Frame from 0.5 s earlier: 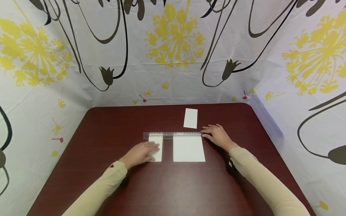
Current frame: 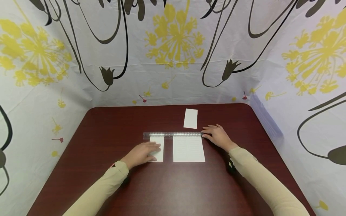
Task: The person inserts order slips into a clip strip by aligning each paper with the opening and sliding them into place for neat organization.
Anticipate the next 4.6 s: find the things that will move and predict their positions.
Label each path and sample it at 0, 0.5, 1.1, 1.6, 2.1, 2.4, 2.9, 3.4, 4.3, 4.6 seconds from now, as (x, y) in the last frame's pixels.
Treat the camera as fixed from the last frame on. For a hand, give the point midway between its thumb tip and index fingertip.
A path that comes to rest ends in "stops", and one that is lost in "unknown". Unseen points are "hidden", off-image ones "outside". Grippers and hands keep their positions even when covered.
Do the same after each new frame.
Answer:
white paper order slip: (156, 148) (158, 148) (160, 148) (161, 148) (162, 148) (162, 148) (162, 148) hidden hidden (166, 148)

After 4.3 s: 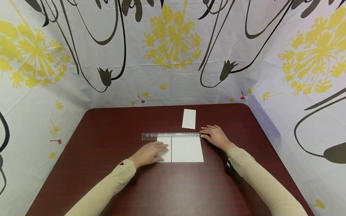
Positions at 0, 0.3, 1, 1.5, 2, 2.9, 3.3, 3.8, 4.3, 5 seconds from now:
white paper order slip: (189, 119) (189, 119) (189, 119) (189, 119) (189, 118) (189, 119) (189, 119) (189, 119) (188, 117) (179, 114)

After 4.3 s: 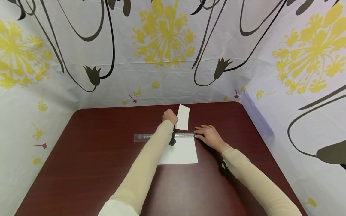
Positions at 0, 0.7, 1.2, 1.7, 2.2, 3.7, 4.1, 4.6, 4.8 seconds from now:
white paper order slip: (182, 117) (173, 114) (162, 114) (150, 118) (136, 126) (125, 149) (125, 151) (127, 151) (128, 151)
left hand: (178, 118) (170, 114) (158, 116) (145, 120) (132, 128) (120, 151) (120, 153) (122, 153) (123, 152)

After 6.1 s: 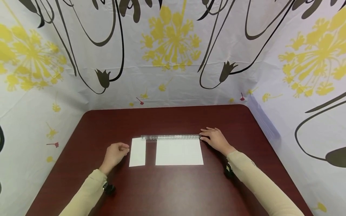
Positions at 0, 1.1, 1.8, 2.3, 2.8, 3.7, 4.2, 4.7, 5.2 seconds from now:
white paper order slip: (138, 152) (139, 152) (141, 151) (142, 151) (143, 151) (146, 151) stops
left hand: (133, 149) (145, 159) (147, 159) (148, 158) (150, 159) (153, 158) stops

